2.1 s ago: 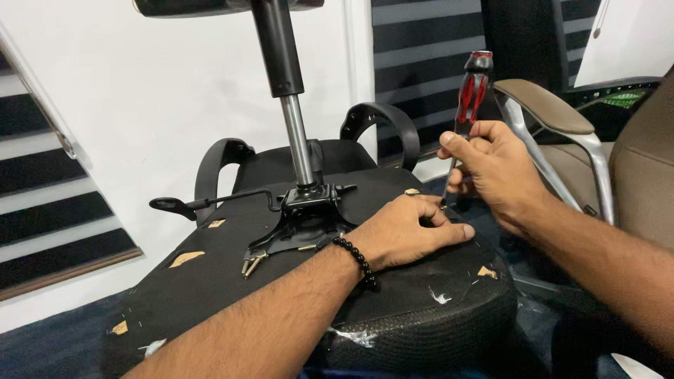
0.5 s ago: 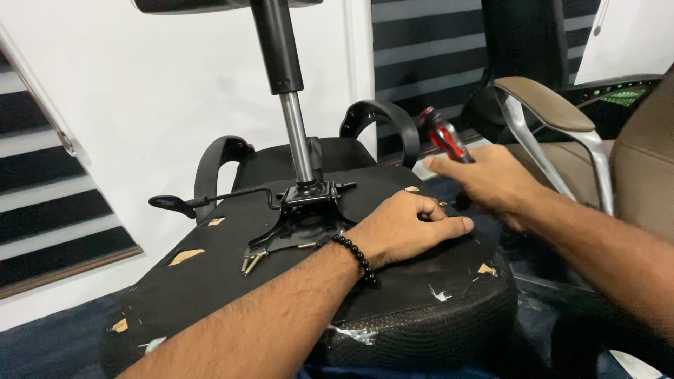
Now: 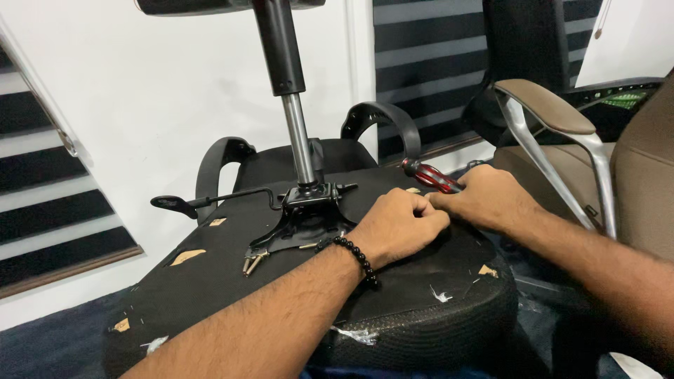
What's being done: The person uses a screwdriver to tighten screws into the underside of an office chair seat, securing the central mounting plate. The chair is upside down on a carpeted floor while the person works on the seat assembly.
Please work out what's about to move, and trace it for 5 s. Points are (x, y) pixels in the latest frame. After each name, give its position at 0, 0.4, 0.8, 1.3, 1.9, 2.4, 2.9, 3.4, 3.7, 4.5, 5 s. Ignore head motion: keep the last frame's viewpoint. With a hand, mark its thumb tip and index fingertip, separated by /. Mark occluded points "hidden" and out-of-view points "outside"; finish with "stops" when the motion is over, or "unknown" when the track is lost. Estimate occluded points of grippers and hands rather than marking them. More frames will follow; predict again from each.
left hand: (442, 221)/(429, 240) (436, 193)/(428, 226) (435, 201)/(428, 226) (433, 202)/(427, 227) (437, 202)/(428, 229) (433, 184)/(427, 206) (418, 185)/(412, 209) (423, 196)/(412, 221) (426, 202)/(414, 225) stops
right hand: (433, 202)/(466, 213) (440, 200)/(459, 216) (438, 207)/(445, 207) (437, 208)/(450, 199) (436, 204)/(441, 195) (433, 209)/(452, 199) (431, 207)/(443, 190) (442, 214)/(442, 201) (437, 214)/(456, 201) (437, 213)/(453, 204) (436, 212)/(445, 198)

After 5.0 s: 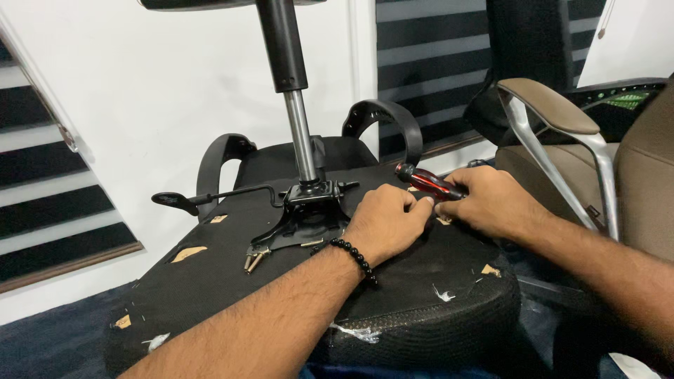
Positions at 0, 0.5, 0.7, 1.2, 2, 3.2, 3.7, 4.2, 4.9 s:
red and black screwdriver: (450, 191) (451, 190) (448, 190) (446, 190) (462, 167) (490, 148) (499, 144) (491, 149) (497, 146)
brass screw: (436, 206) (436, 207) (435, 205) (435, 199) (434, 190) hidden (388, 229) hidden hidden
left hand: (429, 204)/(417, 227) (429, 204)/(417, 224) (430, 202)/(415, 226) (429, 203)/(415, 226) (434, 195)/(422, 187) (409, 211)/(401, 215) (376, 235)/(366, 240) (382, 229)/(383, 230) (351, 221)/(365, 226)
right hand: (438, 211)/(447, 197) (436, 209)/(451, 192) (434, 207)/(449, 193) (439, 205)/(443, 195) (438, 175)/(445, 196) (465, 143)/(460, 168) (472, 133)/(465, 163) (463, 141)/(461, 173) (471, 136)/(464, 167)

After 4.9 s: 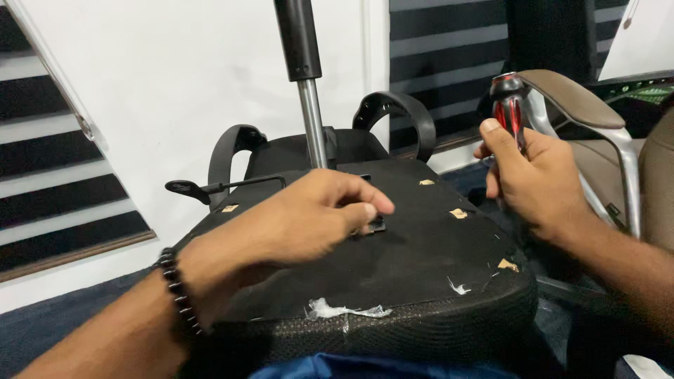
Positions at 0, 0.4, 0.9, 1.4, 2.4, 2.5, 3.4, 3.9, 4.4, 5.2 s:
red and black screwdriver: (514, 139) (547, 120) (532, 132) (534, 134) (533, 141) (534, 140) (533, 142) (531, 141) (532, 139) (545, 132)
brass screw: hidden (281, 233) (394, 260) (474, 255) (421, 279) (412, 283) (326, 281) (423, 265) (484, 265) (509, 258)
left hand: (363, 214)/(376, 219) (294, 213)/(302, 219) (394, 252)/(399, 237) (477, 256)/(480, 254) (424, 285)/(423, 273) (411, 288)/(411, 275) (323, 279)/(318, 282) (430, 262)/(429, 252) (489, 271)/(487, 271) (518, 269)/(508, 259)
right hand: (487, 128)/(478, 160) (547, 87)/(517, 124) (526, 97)/(500, 140) (524, 105)/(502, 147) (523, 110)/(498, 151) (522, 109)/(496, 151) (522, 110)/(500, 150) (521, 110)/(499, 151) (513, 112)/(494, 152) (527, 107)/(510, 147)

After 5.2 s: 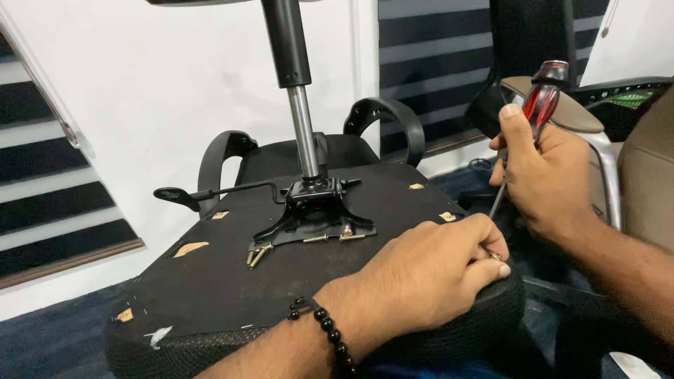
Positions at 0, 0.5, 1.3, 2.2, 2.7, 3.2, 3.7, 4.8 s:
red and black screwdriver: (528, 137) (530, 139) (539, 121) (552, 121) (524, 124) (497, 134) (498, 132) (491, 135)
brass screw: (496, 259) (484, 232) (501, 247) (508, 254) (502, 249) (504, 249) (503, 250) (499, 252)
left hand: (505, 270)/(495, 260) (489, 241)/(486, 229) (512, 254)/(504, 245) (521, 268)/(503, 254) (517, 261)/(505, 258) (515, 261)/(496, 275) (520, 268)/(493, 269) (509, 261)/(495, 261)
right hand: (510, 113)/(495, 151) (514, 112)/(496, 150) (530, 90)/(507, 138) (555, 78)/(512, 130) (504, 115)/(506, 117) (470, 134)/(483, 123) (519, 106)/(469, 133) (479, 143)/(478, 145)

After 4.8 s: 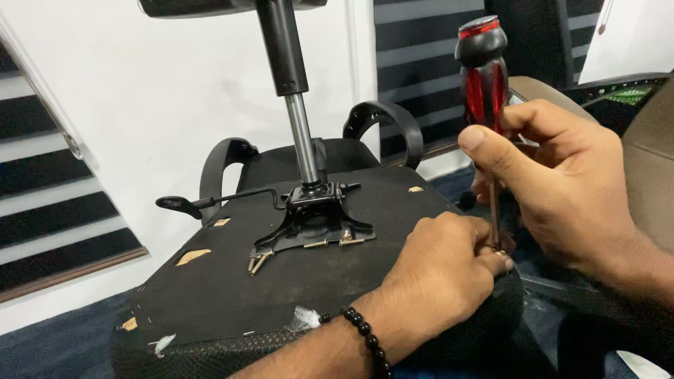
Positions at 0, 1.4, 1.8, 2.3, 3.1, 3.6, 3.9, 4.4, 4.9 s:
red and black screwdriver: (488, 137) (520, 127) (519, 128) (519, 128) (520, 131) (510, 126) (490, 135) (497, 131) (505, 128)
right hand: (475, 145)/(475, 147) (530, 108)/(506, 106) (529, 107)/(507, 102) (528, 108)/(507, 109) (522, 112)/(510, 107) (509, 118)/(505, 101) (468, 148)/(474, 142) (529, 95)/(462, 120) (485, 113)/(491, 122)

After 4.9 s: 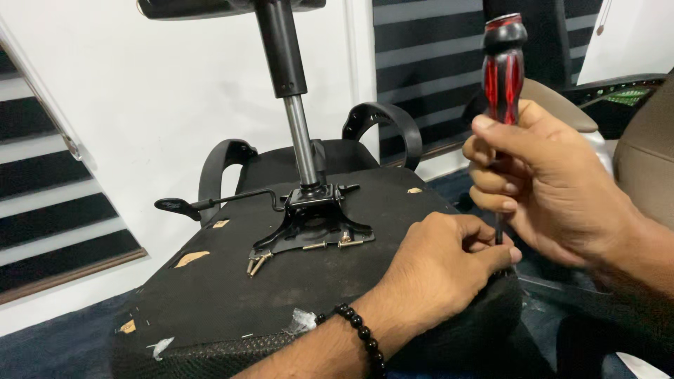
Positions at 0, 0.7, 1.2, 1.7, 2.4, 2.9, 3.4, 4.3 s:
red and black screwdriver: (502, 128) (492, 135) (489, 138) (470, 142) (478, 140) (478, 140) (481, 140) (471, 141)
left hand: (517, 257)/(498, 266) (515, 257)/(492, 266) (503, 260)/(495, 266) (503, 256)/(485, 267) (512, 260)/(485, 274) (514, 258)/(486, 273) (514, 259)/(485, 276) (505, 259)/(485, 274)
right hand: (482, 114)/(488, 123) (518, 104)/(457, 132) (479, 126)/(492, 137) (489, 120)/(449, 145) (510, 117)/(452, 143) (501, 121)/(457, 147) (496, 115)/(478, 141) (481, 126)/(474, 147)

